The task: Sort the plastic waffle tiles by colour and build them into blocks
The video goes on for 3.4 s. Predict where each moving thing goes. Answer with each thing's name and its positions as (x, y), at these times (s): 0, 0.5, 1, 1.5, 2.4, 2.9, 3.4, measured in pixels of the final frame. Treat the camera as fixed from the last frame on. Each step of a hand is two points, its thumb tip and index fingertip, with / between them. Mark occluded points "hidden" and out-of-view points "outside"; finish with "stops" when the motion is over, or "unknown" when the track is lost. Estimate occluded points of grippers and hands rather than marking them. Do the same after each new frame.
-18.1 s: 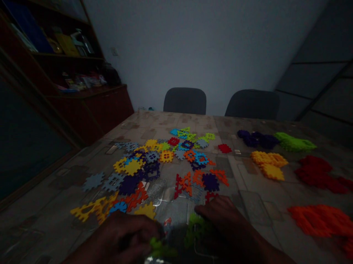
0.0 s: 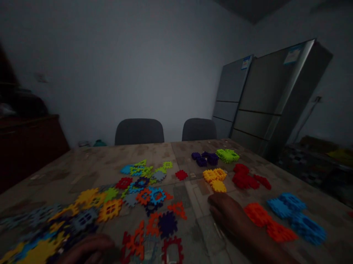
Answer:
red triangular waffle tile: (127, 248) (127, 248) (127, 260) outside outside stops
red square frame tile: (173, 252) (173, 252) (173, 252) (178, 261) (191, 253) (186, 260) outside
right hand: (212, 209)/(209, 209) (185, 180)/(179, 177) (175, 236)/(168, 232) outside/(176, 251) (196, 245)/(195, 241) unknown

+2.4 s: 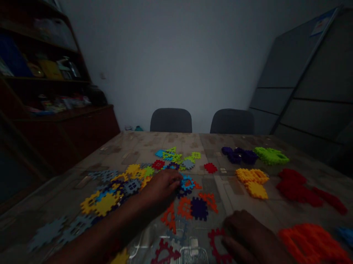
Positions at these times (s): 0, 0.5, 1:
red square frame tile: (220, 246) (215, 250) (209, 255)
left hand: (178, 182)/(183, 184) (159, 169)/(159, 162) (160, 169)/(160, 157)

